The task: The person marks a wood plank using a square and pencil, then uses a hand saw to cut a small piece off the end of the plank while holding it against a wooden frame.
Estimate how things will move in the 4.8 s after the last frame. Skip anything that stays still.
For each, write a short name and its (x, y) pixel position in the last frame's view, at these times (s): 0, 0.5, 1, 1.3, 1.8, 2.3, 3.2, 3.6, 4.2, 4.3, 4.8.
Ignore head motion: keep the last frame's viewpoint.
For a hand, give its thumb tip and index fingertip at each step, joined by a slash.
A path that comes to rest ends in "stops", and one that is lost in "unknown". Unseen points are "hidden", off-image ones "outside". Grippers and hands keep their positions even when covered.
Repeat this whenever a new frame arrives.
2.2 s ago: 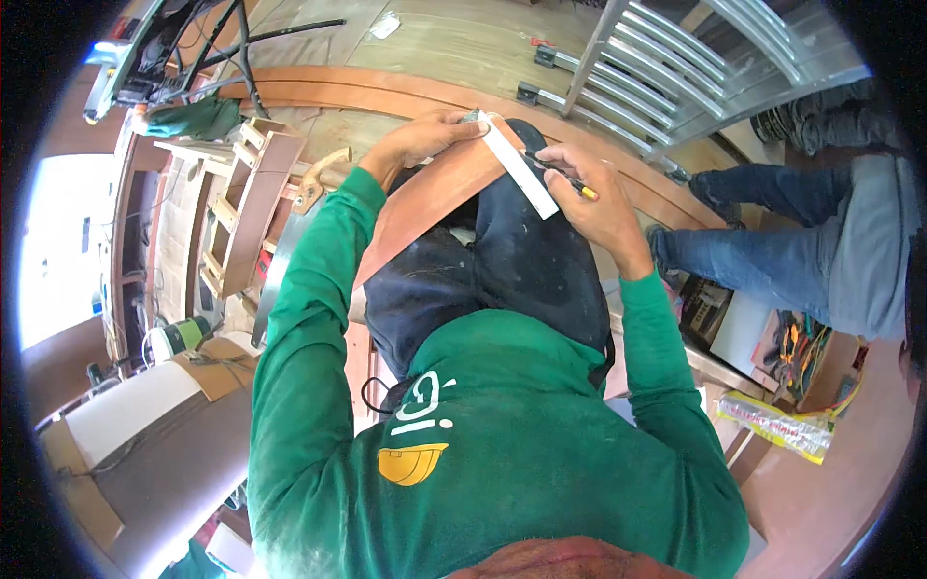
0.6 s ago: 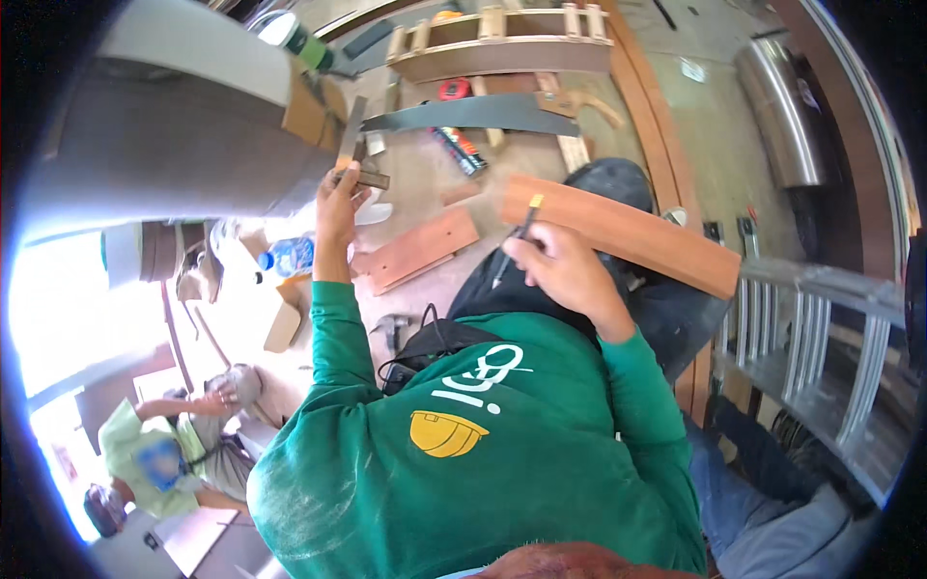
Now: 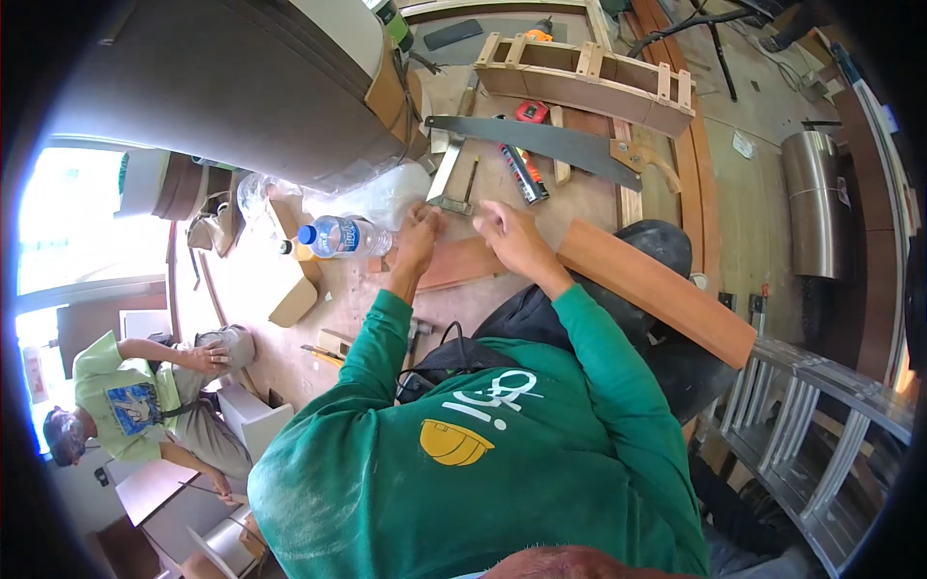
reddish wood plank: (659, 289) (661, 286) (672, 287) (670, 274) (669, 285) (632, 266) (618, 179) (619, 184) (619, 184) (611, 179) (575, 157)
hand saw with wooden handle: (558, 143) (558, 143) (558, 143) (558, 143) (558, 143) (596, 148) (734, 304) (735, 284) (748, 303) (747, 307) (724, 295)
curved wooden box frame: (584, 80) (584, 80) (584, 80) (584, 80) (584, 80) (584, 80) (584, 80) (600, 80) (653, 110) stops
left hand: (440, 207)/(437, 203) (537, 221)/(533, 199) (665, 286)/(669, 247) (665, 277)/(665, 242) (657, 314)/(677, 256) (623, 297)/(639, 240) (597, 199)/(609, 155) (658, 124)/(661, 85) (664, 197)/(680, 149) (652, 222)/(671, 175) (628, 188)/(627, 147)
right hand: (481, 222)/(489, 207) (669, 335)/(664, 319) (738, 343)/(708, 312) (729, 310)/(710, 288) (655, 164)/(680, 141) (670, 182)/(675, 165) (704, 388)/(717, 379) (704, 379)/(715, 370) (710, 390)/(720, 382) (710, 392)/(720, 382) (691, 383)/(707, 368)

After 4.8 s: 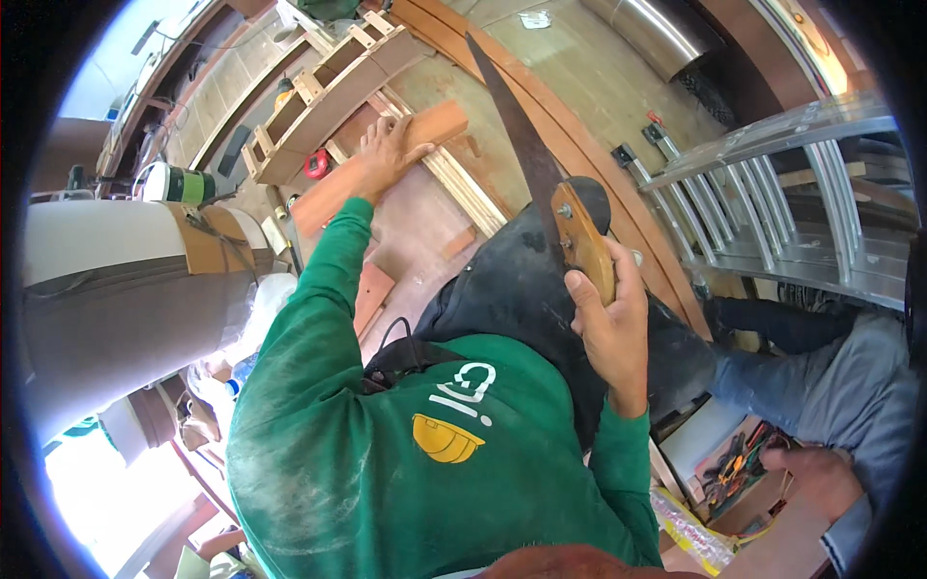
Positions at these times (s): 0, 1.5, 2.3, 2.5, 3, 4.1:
reddish wood plank: (380, 162) (360, 162) stops
hand saw with wooden handle: (542, 166) (497, 188) (499, 194) (504, 209) (504, 217) (488, 176)
left hand: (433, 149)/(409, 118) (430, 115)/(431, 110) stops
right hand: (572, 272)/(589, 241) (532, 269)/(546, 224) (538, 277)/(550, 232) (535, 290)/(550, 243) (536, 301)/(554, 255) (510, 242)/(525, 197)

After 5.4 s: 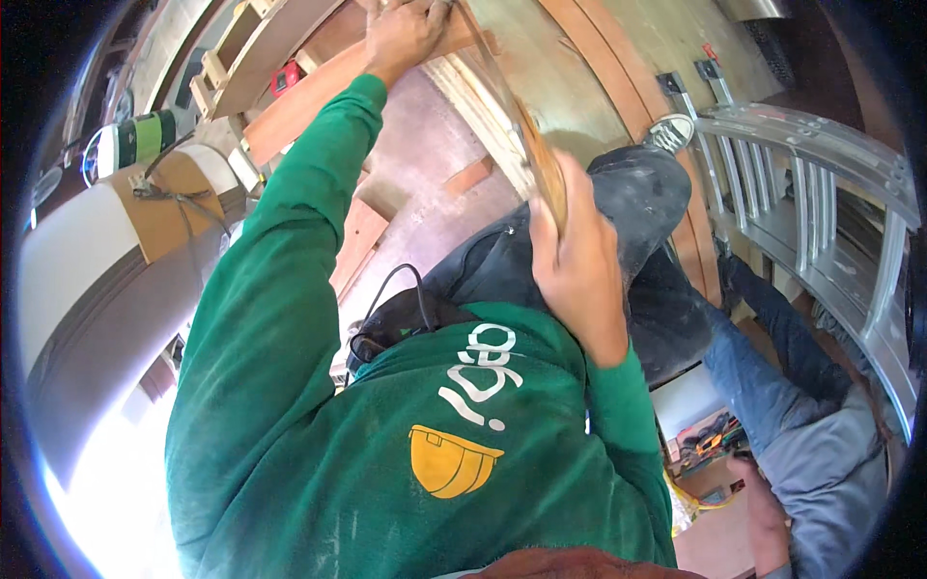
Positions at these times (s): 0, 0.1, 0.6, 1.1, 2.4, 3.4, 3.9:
hand saw with wooden handle: (514, 109) (502, 80) (520, 123) (541, 164) (536, 158) (518, 103) (494, 62)
right hand: (536, 210)/(560, 151) (528, 179)/(549, 125) (544, 222)/(570, 164) (563, 295)/(598, 233) (562, 277)/(592, 216) (548, 198)/(566, 140) (529, 153)/(546, 104)

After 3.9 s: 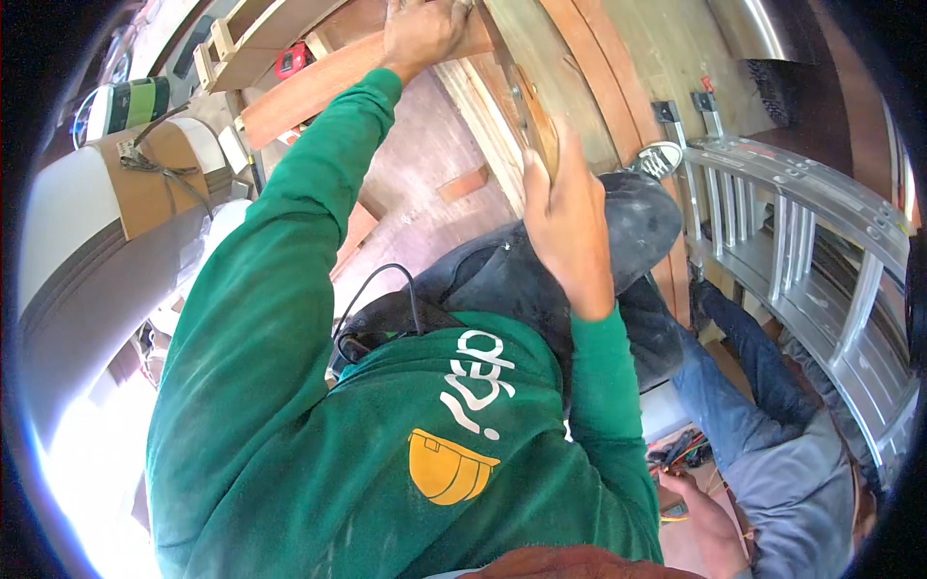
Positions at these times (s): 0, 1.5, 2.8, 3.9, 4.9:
hand saw with wooden handle: (514, 75) (554, 177) (554, 165) (560, 171) (518, 58)
right hand: (535, 170)/(558, 124) (578, 306)/(608, 254) (580, 277)/(605, 223) (587, 289)/(612, 235) (545, 141)/(562, 102)

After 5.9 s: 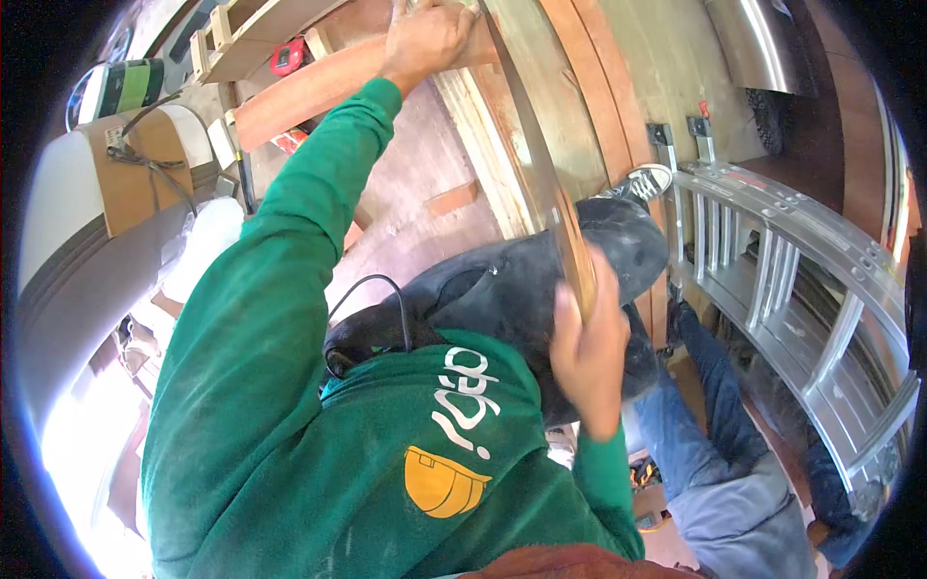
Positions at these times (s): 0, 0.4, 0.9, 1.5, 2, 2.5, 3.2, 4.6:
hand saw with wooden handle: (547, 181) (544, 176) (524, 101) (524, 97) (522, 75) (536, 129) (525, 80) (539, 114)
left hand: (472, 28)/(467, 16) (465, 27)/(458, 17) (466, 26)/(463, 16) (471, 28)/(465, 18) (474, 24)/(473, 13) (469, 26)/(467, 16) (464, 27)/(467, 12) (448, 17)/(443, 10)
right hand: (564, 283)/(587, 234) (564, 289)/(589, 241) (541, 194)/(563, 152) (542, 192)/(563, 151) (541, 169)/(561, 130) (553, 218)/(574, 173) (534, 169)/(556, 129) (532, 221)/(556, 179)

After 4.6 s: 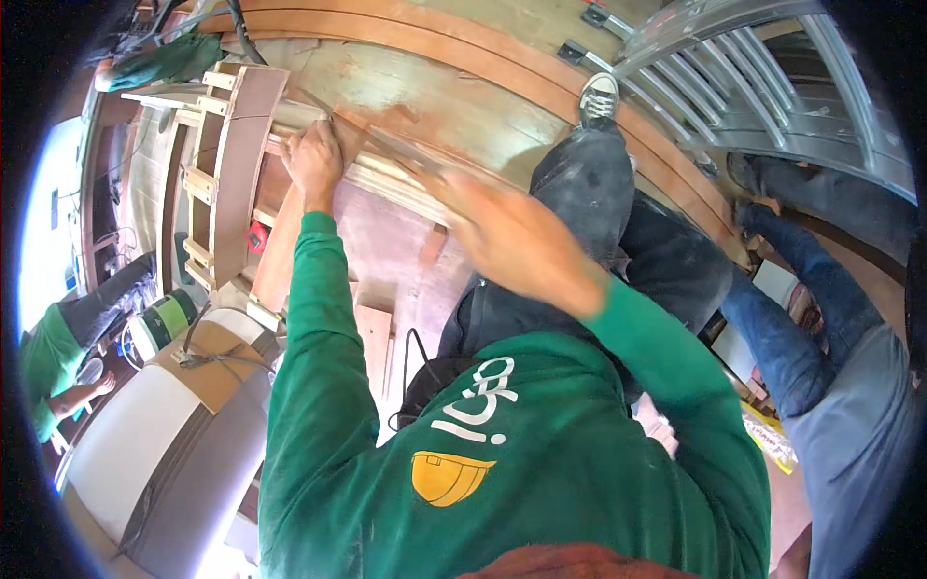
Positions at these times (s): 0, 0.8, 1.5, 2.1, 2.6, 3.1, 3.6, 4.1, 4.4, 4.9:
reddish wood plank: (295, 210) (294, 214) (305, 216) (306, 212) (296, 215) (291, 216) (295, 203) (340, 221) stops
hand saw with wooden handle: (398, 156) (460, 214) (417, 183) (456, 204) (443, 161) (446, 205) (408, 141) (531, 60) (552, 77) (507, 32)
small wood offcut: hidden hidden hidden hidden (354, 65) (354, 65) (354, 65) (354, 65) (349, 68) (373, 35)
left hand: (329, 126)/(326, 122) (331, 129)/(326, 124) (333, 132)/(329, 117) (334, 131)/(330, 114) (331, 131)/(325, 120) (331, 124)/(324, 119) (335, 116)/(328, 112) (345, 57)/(338, 63) (352, 74)/(336, 72) (365, 43)/(375, 41)
right hand: (462, 230)/(459, 183) (541, 320)/(543, 255) (497, 257)/(488, 203) (543, 299)/(535, 239) (495, 214)/(498, 178) (529, 295)/(523, 236) (473, 183)/(478, 148) (590, 115)/(591, 102) (612, 101)/(630, 108) (575, 97)/(577, 76)

